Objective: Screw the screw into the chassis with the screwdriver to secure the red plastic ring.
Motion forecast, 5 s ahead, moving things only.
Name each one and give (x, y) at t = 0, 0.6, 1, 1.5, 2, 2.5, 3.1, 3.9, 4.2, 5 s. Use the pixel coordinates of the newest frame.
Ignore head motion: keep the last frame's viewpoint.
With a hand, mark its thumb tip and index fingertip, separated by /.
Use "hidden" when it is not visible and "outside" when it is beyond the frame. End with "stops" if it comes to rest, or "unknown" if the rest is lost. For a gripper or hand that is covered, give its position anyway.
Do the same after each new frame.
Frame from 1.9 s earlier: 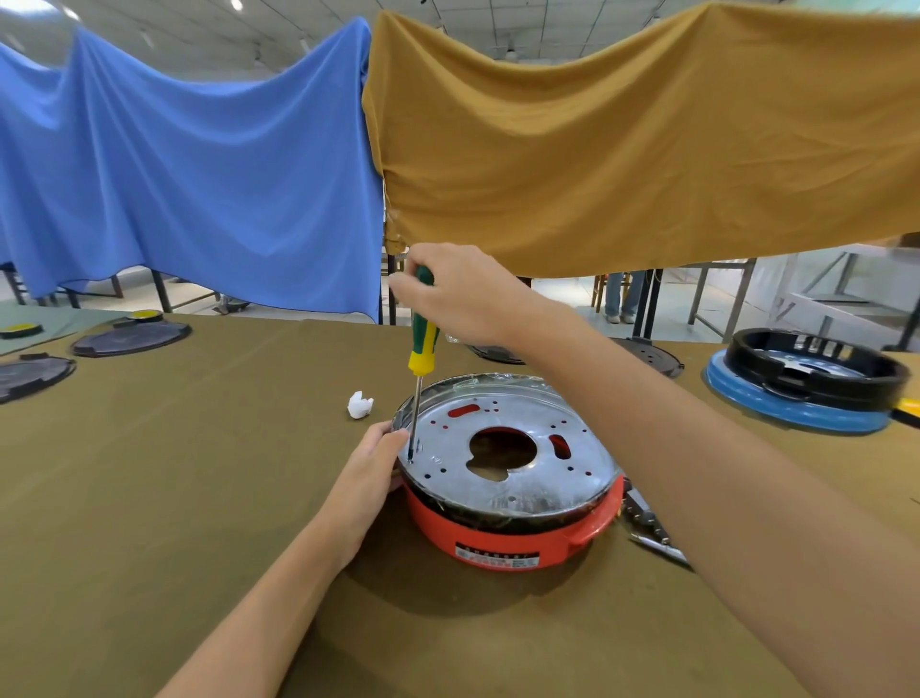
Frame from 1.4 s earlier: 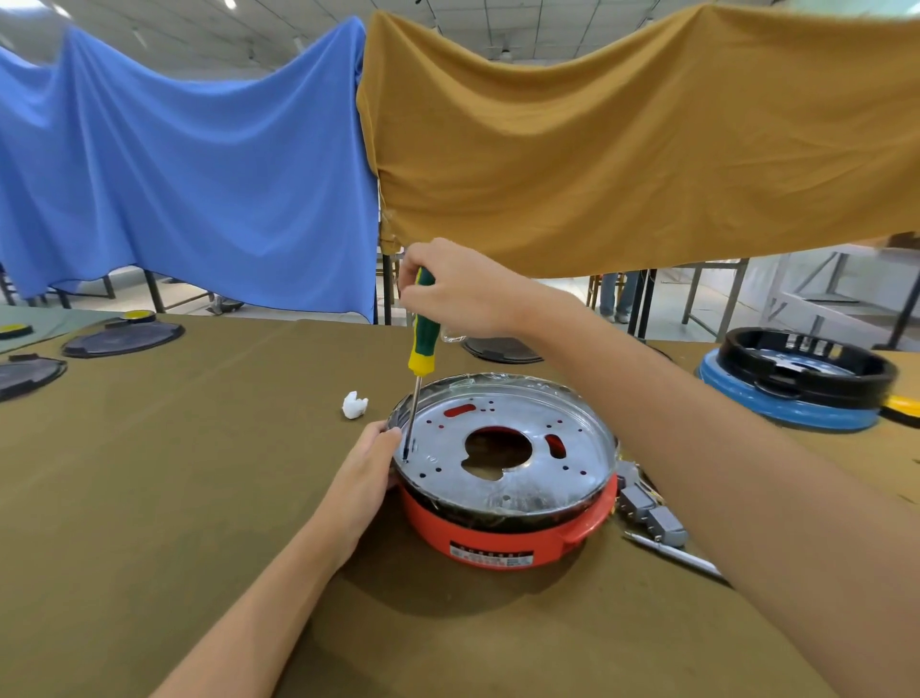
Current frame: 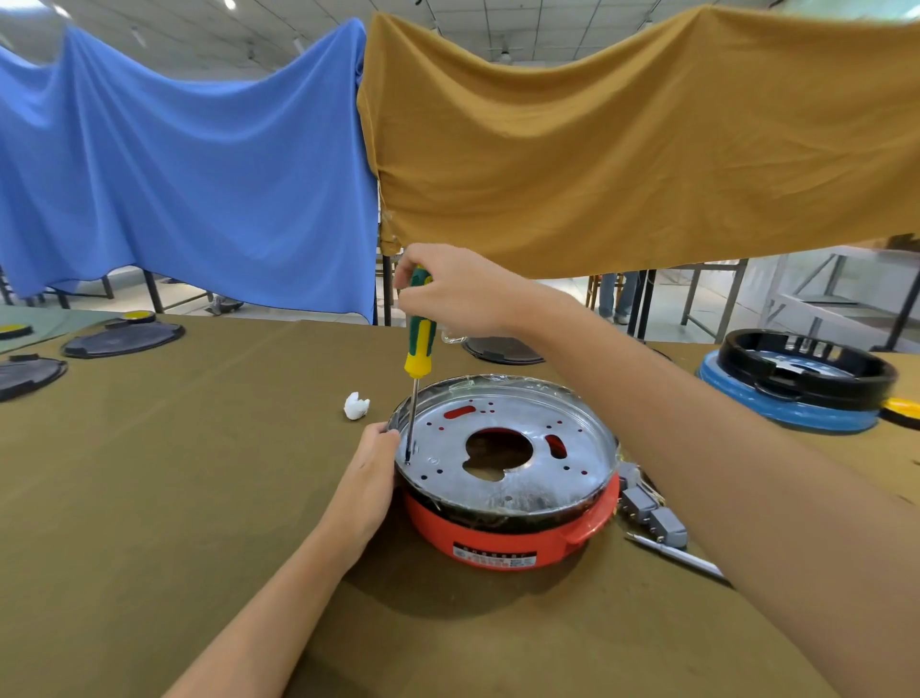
right hand: (397, 296)/(400, 293) (391, 299)/(404, 289) (400, 293)/(409, 290) (393, 297)/(388, 285) (397, 302)/(391, 286) (400, 298)/(405, 300) (391, 300)/(410, 291) (389, 282)/(435, 293) (399, 305)/(414, 296) (392, 289)/(433, 293)

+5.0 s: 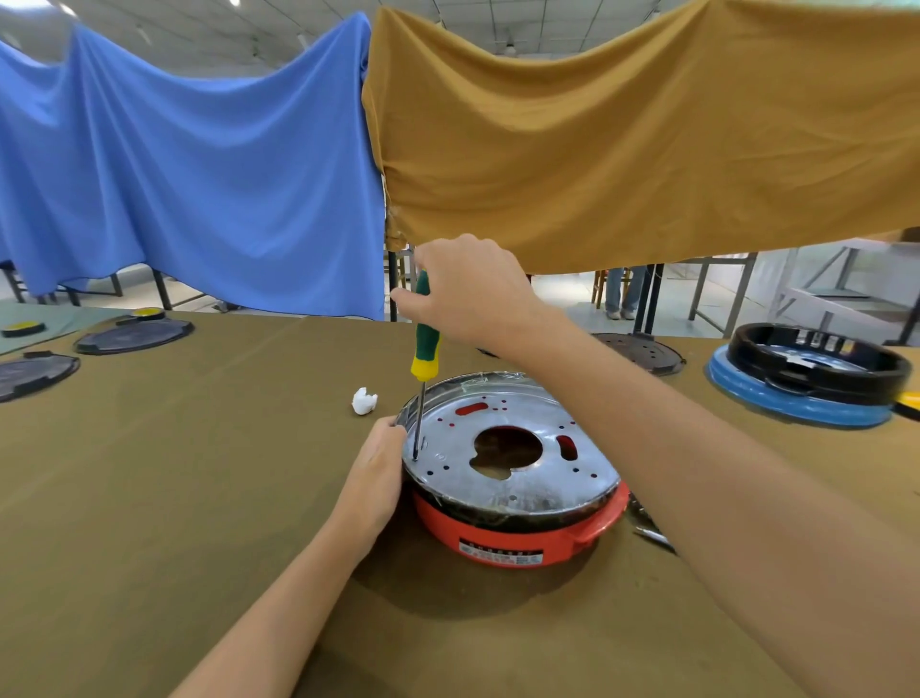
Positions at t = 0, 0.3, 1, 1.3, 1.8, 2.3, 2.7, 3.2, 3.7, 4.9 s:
round metal chassis with red plastic ring: (512, 466) (514, 466) (514, 467) (513, 468) (510, 469) (514, 467) (513, 467) (496, 439) (438, 416) (489, 385)
green and yellow screwdriver: (425, 353) (429, 348) (426, 348) (418, 349) (413, 351) (518, 334) (599, 373) (651, 387) (580, 459) (590, 513)
small silver screw: (415, 459) (414, 459) (415, 460) (415, 460) (413, 459) hidden hidden hidden hidden (391, 394)
left hand: (402, 433)/(426, 436) (400, 433)/(425, 435) (402, 437)/(423, 444) (404, 437)/(423, 441) (403, 436)/(425, 433) (417, 462)/(422, 446) (415, 464)/(420, 442) (393, 439)/(402, 424) (349, 440)/(349, 426) (417, 444)/(402, 378)
right hand: (400, 284)/(441, 287) (408, 305)/(418, 291) (401, 304)/(419, 291) (385, 296)/(423, 286) (369, 292)/(412, 278) (522, 276)/(537, 279) (628, 343)/(638, 351) (670, 384)/(648, 397) (566, 476)/(572, 441) (577, 439)/(577, 387)

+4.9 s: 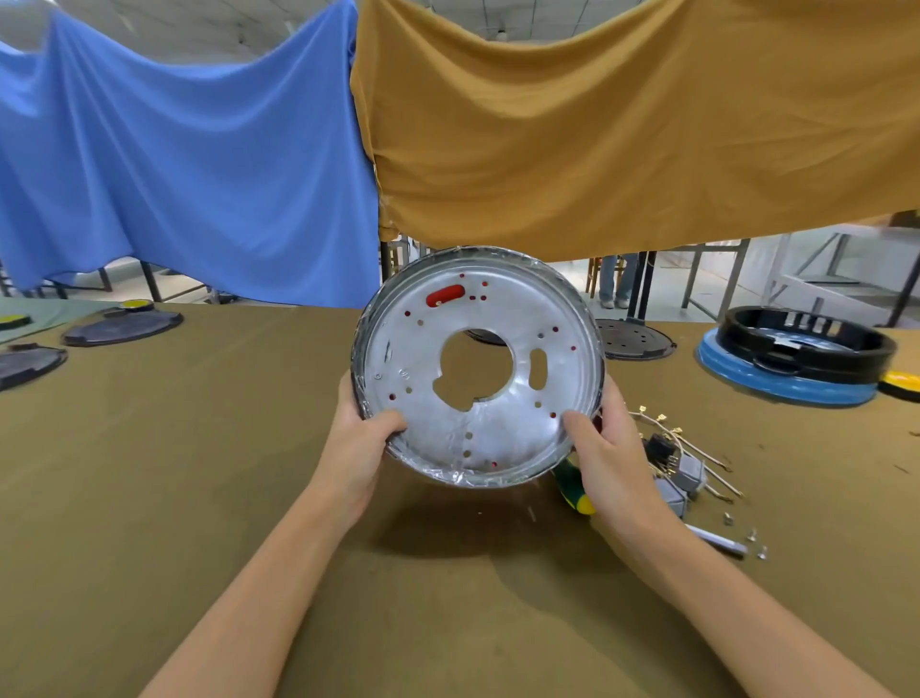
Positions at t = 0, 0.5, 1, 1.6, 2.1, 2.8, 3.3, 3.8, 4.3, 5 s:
round metal chassis with red plastic ring: (477, 367) (481, 361) (480, 360) (492, 352) (466, 362) (478, 365) (483, 356) (497, 353) (506, 357) (483, 354)
small silver screw: (379, 377) (382, 372) (380, 371) (391, 362) (376, 372) (393, 361) (386, 358) (398, 352) (406, 350) (383, 354)
small silver screw: hidden hidden hidden hidden hidden hidden (502, 438) (503, 453) (500, 457) (494, 454)
left hand: (406, 425)/(391, 361) (407, 418)/(399, 372) (392, 434)/(398, 378) (433, 444)/(423, 382) (404, 440)/(394, 379) (421, 433)/(419, 403) (421, 431)/(425, 406) (429, 427)/(434, 405) (434, 427)/(437, 400) (417, 411)/(427, 403)
right hand: (566, 418)/(565, 367) (566, 417)/(577, 355) (556, 423)/(584, 346) (577, 414)/(610, 345) (606, 375)/(614, 350) (735, 488)/(736, 493) (504, 428)/(506, 435) (512, 447)/(503, 455) (507, 450)/(501, 460) (505, 466)/(486, 442)

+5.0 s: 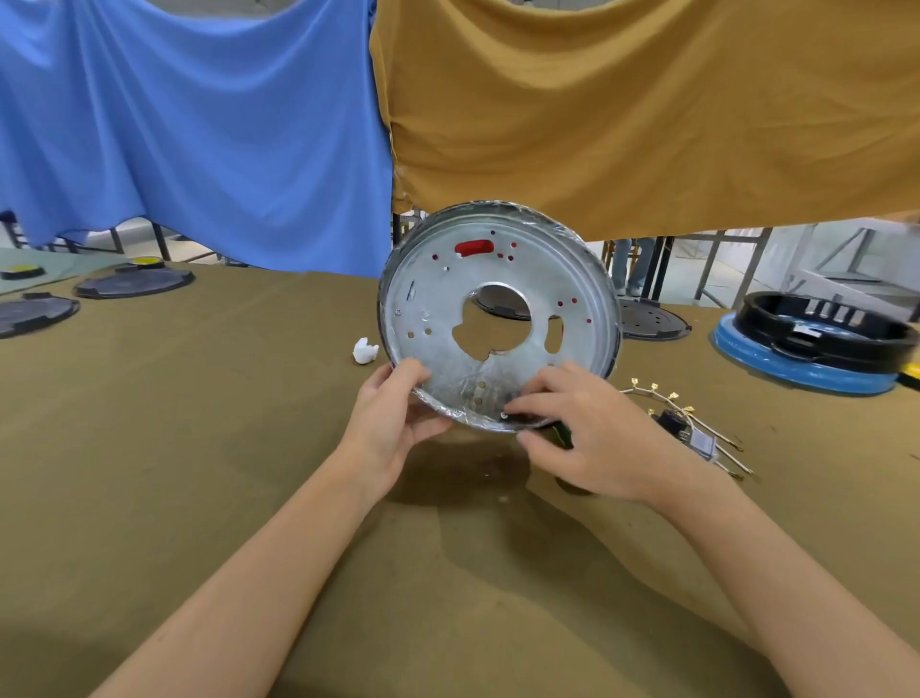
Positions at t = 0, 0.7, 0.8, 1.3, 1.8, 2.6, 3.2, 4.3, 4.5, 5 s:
round metal chassis with red plastic ring: (499, 317) (486, 330) (485, 334) (482, 340) (486, 334) (490, 333) (511, 326) (527, 309) (531, 310) (535, 310)
small silver screw: (397, 312) hidden hidden hidden hidden hidden (440, 263) (449, 237) (461, 236) (462, 233)
small silver screw: (505, 416) hidden hidden hidden hidden hidden hidden (468, 405) stops
left hand: (428, 371)/(439, 364) (467, 382)/(468, 347) (472, 383)/(466, 350) (465, 377)/(465, 350) (461, 376)/(465, 349) (460, 376)/(462, 351) (457, 378)/(453, 358) (452, 389)/(443, 343) (461, 393)/(445, 343) (464, 392)/(445, 346)
right hand: (515, 428)/(497, 404) (514, 387)/(519, 401) (518, 381)/(519, 398) (517, 370)/(521, 380) (517, 378)/(517, 395) (499, 400)/(498, 402) (473, 424)/(479, 409) (470, 406)/(473, 405) stops

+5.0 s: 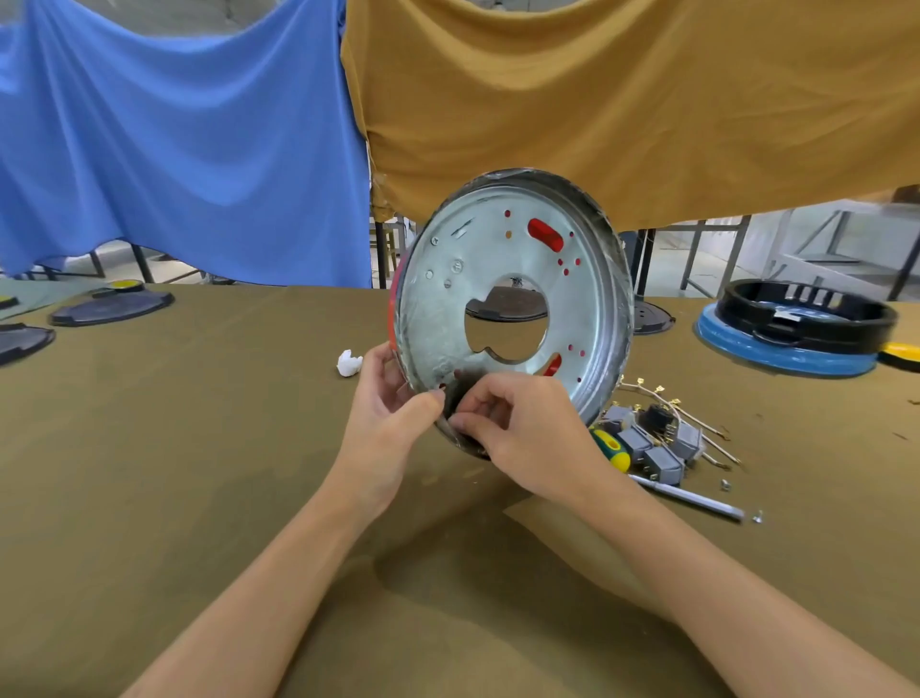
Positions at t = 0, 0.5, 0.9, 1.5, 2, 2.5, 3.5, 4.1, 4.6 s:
round metal chassis with red plastic ring: (512, 314) (512, 319) (513, 316) (474, 305) (462, 342) (464, 345) (480, 331) (486, 326) (450, 316)
small silver screw: (433, 240) (446, 244) (442, 243) (381, 258) hidden hidden hidden (408, 258) (366, 255)
small silver screw: (450, 417) hidden hidden hidden hidden hidden hidden hidden (408, 392)
left hand: (444, 401)/(424, 355) (446, 404)/(429, 360) (445, 403)/(427, 359) (419, 367)/(417, 349) (433, 374)/(417, 343) (426, 371)/(422, 339) (421, 372)/(424, 350) (416, 374)/(424, 359) (397, 367)/(382, 353)
right hand: (453, 415)/(456, 418) (452, 417)/(458, 420) (450, 414)/(457, 418) (448, 445)/(445, 393) (482, 382)/(484, 398) (487, 377)/(490, 393) (464, 402)/(456, 384) (436, 433)/(435, 396) (607, 351)/(596, 354)

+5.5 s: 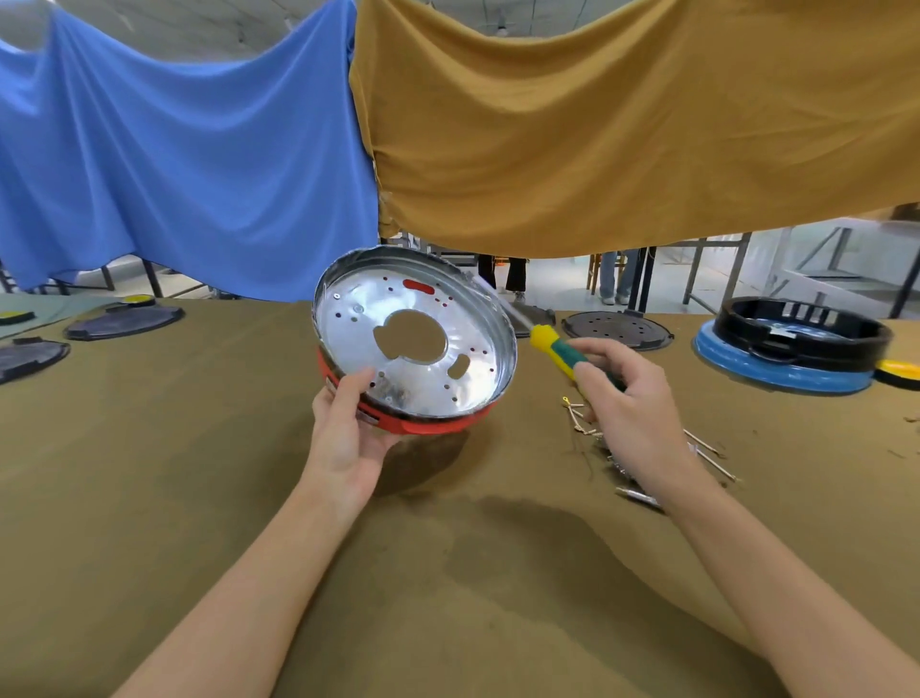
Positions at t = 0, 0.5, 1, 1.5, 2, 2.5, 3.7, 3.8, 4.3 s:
round metal chassis with red plastic ring: (414, 338) (420, 316) (436, 321) (435, 323) stops
green and yellow screwdriver: (561, 353) (526, 402) (519, 406) (516, 407) (506, 411) (514, 406) (517, 399) (519, 405) (525, 407)
small silver screw: (338, 295) (356, 258) (378, 259) (379, 261) hidden hidden hidden hidden hidden
small silver screw: (381, 376) (390, 390) (399, 395) (400, 397) (404, 400) (408, 402) (402, 400) (406, 403) (413, 404)
left hand: (379, 371)/(372, 363) (384, 372)/(359, 343) (396, 377)/(378, 342) (401, 377)/(376, 343) (404, 380)/(379, 344) (408, 385)/(380, 346) (402, 383)/(373, 349) (405, 386)/(376, 350) (409, 386)/(378, 350)
right hand: (579, 367)/(561, 352) (534, 388)/(531, 396) (533, 392)/(528, 401) (528, 398)/(524, 401) (502, 418)/(501, 401) (513, 381)/(528, 401) (530, 393)/(541, 389) (530, 378)/(541, 409) (531, 371)/(548, 410)

